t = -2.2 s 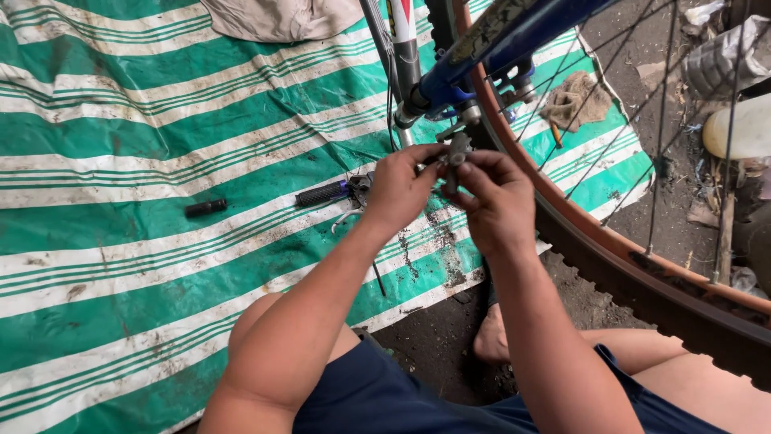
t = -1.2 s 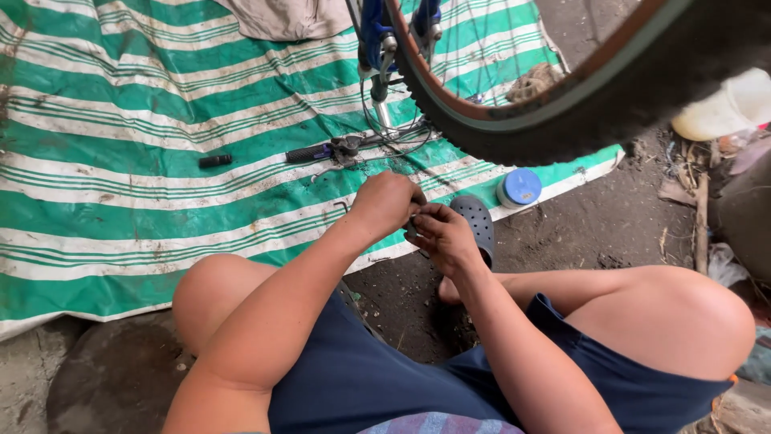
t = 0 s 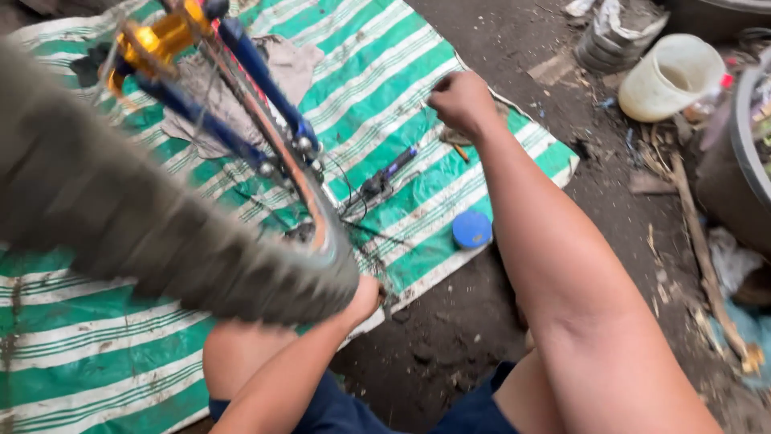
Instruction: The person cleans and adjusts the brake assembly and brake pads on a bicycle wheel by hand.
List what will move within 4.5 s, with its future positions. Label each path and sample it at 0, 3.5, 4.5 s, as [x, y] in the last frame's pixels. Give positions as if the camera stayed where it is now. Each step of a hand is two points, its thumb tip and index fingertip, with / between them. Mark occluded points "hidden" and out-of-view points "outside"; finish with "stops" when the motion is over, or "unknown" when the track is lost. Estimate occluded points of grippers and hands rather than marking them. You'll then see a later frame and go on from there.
grey brake pad: [385, 300] [366, 322] [267, 270]
left hand: [383, 297]/[384, 299] [396, 411]/[393, 409] [236, 277]/[236, 266]
right hand: [436, 101]/[431, 101] [446, 110]/[436, 115] [304, 278]/[294, 286]

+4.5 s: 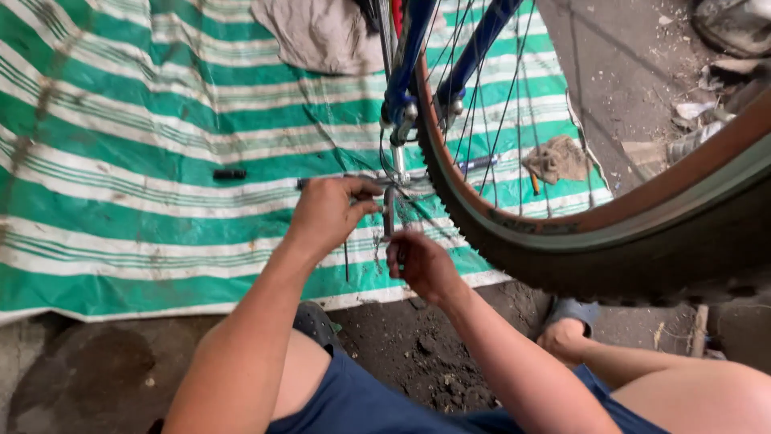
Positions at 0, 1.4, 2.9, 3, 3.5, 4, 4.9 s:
grey brake pad: [389, 212] [398, 237] [389, 229] [390, 229] [395, 236] [394, 234] [369, 217]
small metal nut and washers: hidden hidden [406, 237] [405, 238] [400, 241] [408, 243] [422, 246]
left hand: [378, 207]/[379, 197] [395, 242]/[398, 220] [384, 227]/[383, 219] [385, 229]/[385, 220] [391, 233]/[393, 226] [386, 231]/[388, 224] [365, 216]/[362, 209]
right hand: [405, 234]/[391, 237] [407, 253]/[404, 270] [414, 241]/[414, 233] [414, 241]/[413, 237] [405, 246]/[409, 238] [432, 264]/[416, 230] [423, 267]/[422, 244]

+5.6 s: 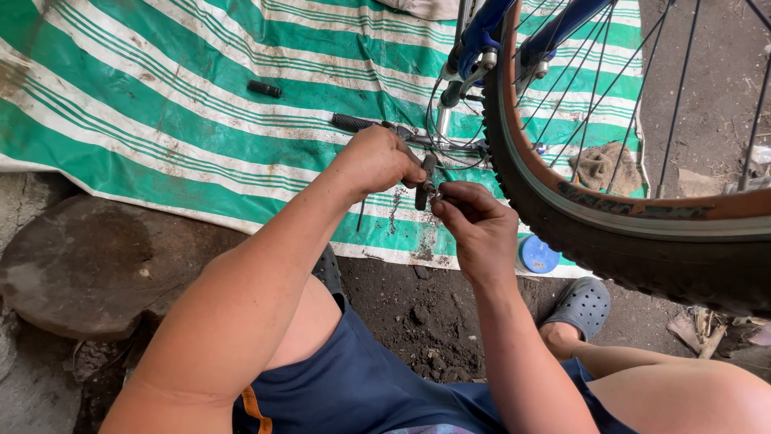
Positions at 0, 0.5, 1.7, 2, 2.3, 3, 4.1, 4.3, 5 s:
small metal nut and washers: [435, 193] hidden [438, 195] [445, 191] [435, 192] [432, 194] [421, 162] [419, 161] [414, 161]
left hand: [420, 176]/[424, 169] [423, 181]/[428, 175] [423, 180]/[428, 174] [422, 178]/[426, 171] [423, 176]/[426, 172] [425, 178]/[428, 173] [414, 140]/[431, 152] [424, 140]/[430, 151] [431, 187]/[447, 180]
right hand: [437, 205]/[445, 189] [431, 199]/[437, 186] [440, 197]/[447, 188] [448, 197]/[451, 182] [437, 200]/[443, 186] [432, 197]/[438, 184] [433, 198]/[450, 171] [431, 199]/[446, 173] [426, 200]/[441, 179]

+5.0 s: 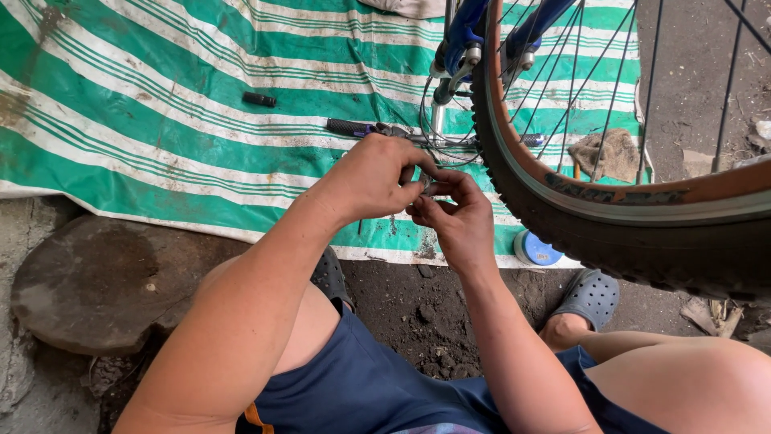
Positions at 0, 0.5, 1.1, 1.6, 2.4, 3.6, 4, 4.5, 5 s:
grey brake pad: [425, 184] [422, 180] [424, 178] [420, 179] [414, 176] [440, 128] [449, 105] [479, 95] [490, 89]
left hand: [421, 184]/[437, 176] [385, 155]/[420, 152] [393, 161]/[425, 157] [385, 151]/[409, 143] [410, 176]/[411, 167] [419, 135]/[413, 136] [429, 109]/[427, 114] [456, 81]/[464, 77] [444, 72]/[452, 67]
right hand: [419, 197]/[432, 175] [416, 196]/[429, 176] [415, 196]/[432, 174] [413, 198]/[429, 176] [419, 193]/[422, 174] [431, 133]/[437, 139] [440, 110]/[452, 111] [465, 99]/[482, 103] [484, 82]/[497, 82]

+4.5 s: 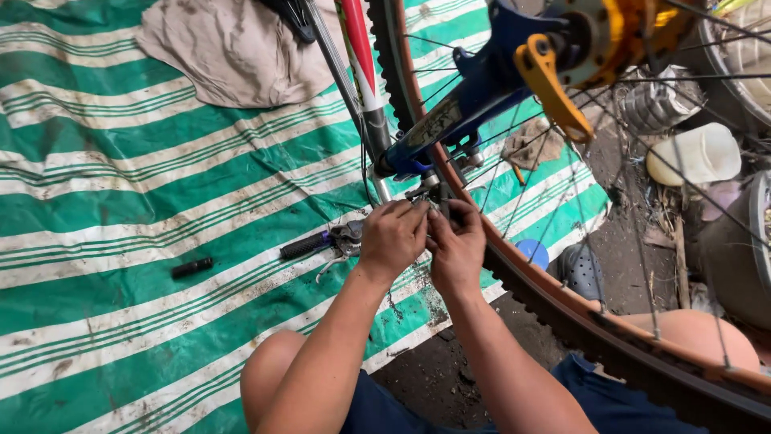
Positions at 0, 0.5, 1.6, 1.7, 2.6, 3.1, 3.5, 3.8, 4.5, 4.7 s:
grey brake pad: [445, 200] [463, 204] [455, 177] [454, 176] [448, 173] [446, 176] [445, 175] [451, 174] [449, 182] [448, 180]
left hand: [426, 211]/[430, 202] [406, 202]/[410, 192] [437, 187]/[432, 189] [436, 187]/[428, 192] [429, 187]/[426, 193] [428, 188]/[430, 193] [430, 189]/[427, 193] [431, 190]/[426, 194] [428, 195]/[418, 198] [428, 194]/[414, 198]
right hand: [435, 211]/[449, 204] [453, 199]/[466, 196] [452, 181]/[459, 171] [451, 181]/[459, 172] [455, 182]/[456, 172] [455, 192]/[458, 177] [446, 196]/[451, 175] [449, 200]/[455, 179] [447, 200]/[455, 183] [441, 199]/[451, 185]

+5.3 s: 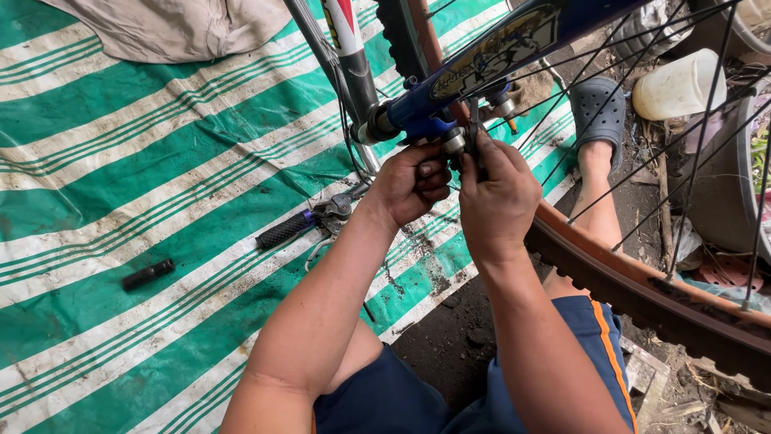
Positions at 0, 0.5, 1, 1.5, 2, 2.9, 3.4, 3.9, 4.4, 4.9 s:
left hand: [445, 144]/[428, 151] [444, 145]/[429, 152] [443, 140]/[431, 150] [444, 136]/[442, 148] [450, 138]/[449, 146] [448, 136]/[456, 132] [447, 132]/[459, 126] [457, 133]/[465, 125] [453, 134]/[463, 127] [457, 133]/[452, 136]
right hand: [468, 152]/[479, 134] [470, 143]/[475, 128] [472, 136]/[476, 132] [476, 143]/[477, 129] [483, 140]/[481, 114] [473, 149]/[472, 111] [473, 146]/[465, 107] [480, 133]/[475, 106] [478, 147]/[466, 106] [474, 145]/[485, 137]

